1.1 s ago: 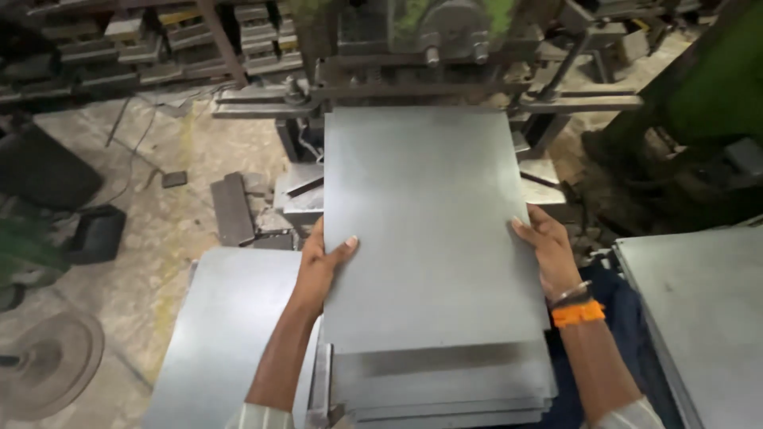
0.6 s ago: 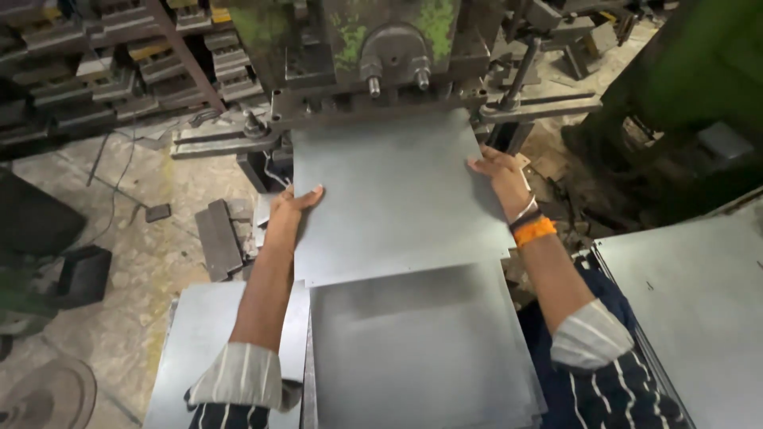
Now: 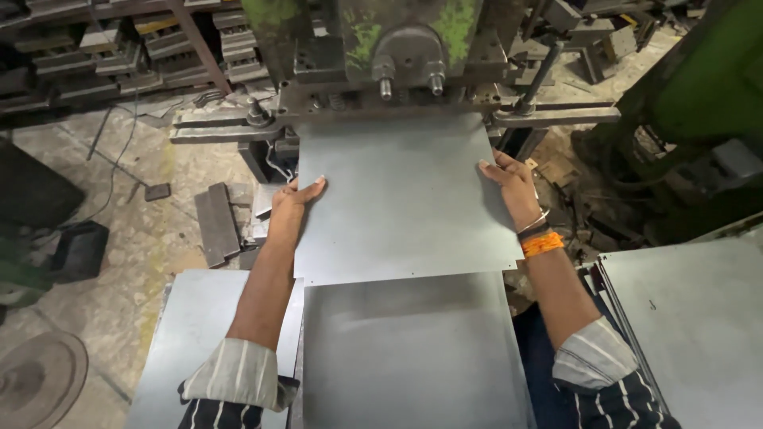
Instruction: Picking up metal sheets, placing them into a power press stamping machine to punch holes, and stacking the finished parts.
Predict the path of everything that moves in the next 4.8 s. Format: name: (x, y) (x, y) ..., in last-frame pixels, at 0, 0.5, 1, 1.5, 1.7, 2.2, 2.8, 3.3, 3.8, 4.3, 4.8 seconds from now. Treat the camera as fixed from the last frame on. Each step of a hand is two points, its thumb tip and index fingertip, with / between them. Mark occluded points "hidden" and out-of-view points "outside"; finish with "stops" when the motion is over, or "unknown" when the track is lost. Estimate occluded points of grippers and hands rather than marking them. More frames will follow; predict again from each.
grey metal sheet: (399, 181) (411, 197) (407, 302) (399, 303) stops
grey metal sheet: (212, 346) (212, 346) (212, 346) (212, 346) (199, 385) (155, 373) (359, 267) (392, 192) (397, 185) (392, 187) (397, 241)
left hand: (325, 181)/(318, 175) (335, 201)/(328, 191) (326, 338)/(282, 311) (222, 328)/(215, 325) (157, 366)/(101, 377) (57, 369)/(44, 390) (239, 325)/(232, 290) (307, 213)/(300, 197) (321, 188)/(312, 173) (307, 195)/(298, 183) (326, 276)/(304, 252)
right hand: (481, 164)/(481, 154) (489, 187)/(492, 170) (469, 312)/(506, 273) (223, 359)/(213, 346) (199, 377)/(195, 367) (202, 372)/(218, 338) (420, 265)/(427, 244) (472, 177)/(473, 163) (465, 159)/(467, 152) (460, 160)/(464, 153) (471, 242)/(485, 206)

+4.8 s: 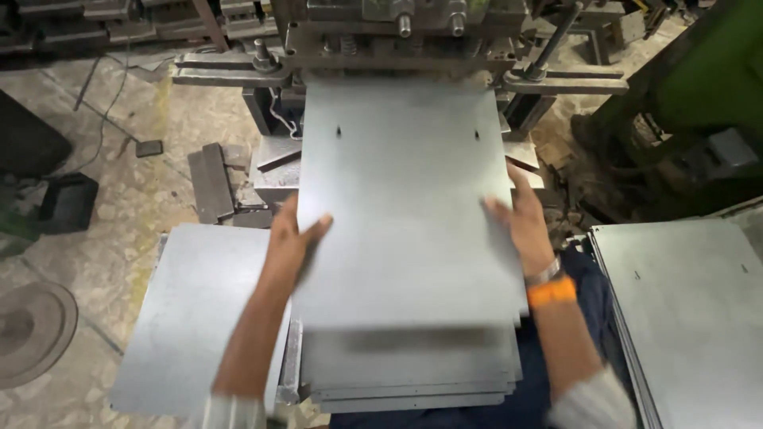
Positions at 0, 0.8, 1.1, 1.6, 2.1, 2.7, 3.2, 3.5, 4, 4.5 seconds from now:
grey metal sheet: (405, 197) (412, 295) stops
grey metal sheet: (203, 316) (203, 316) (214, 326) (161, 300) (356, 245) (399, 157) (405, 151) (403, 153) (403, 140) (397, 162)
left hand: (337, 222)/(315, 199) (224, 258)/(238, 257) (158, 309)/(112, 333) (32, 302)/(40, 339) (242, 296)/(241, 258) (323, 161)/(316, 139) (338, 142)/(325, 125) (339, 142)/(325, 126) (339, 131)/(326, 119) (334, 162)/(315, 138)
right hand: (481, 199)/(498, 165) (234, 291)/(243, 251) (216, 317)/(228, 284) (223, 293)/(240, 246) (445, 229)/(447, 209) (499, 132)/(493, 122) (483, 116)/(485, 110) (484, 118)/(487, 117) (479, 106)/(483, 107) (483, 128)/(486, 114)

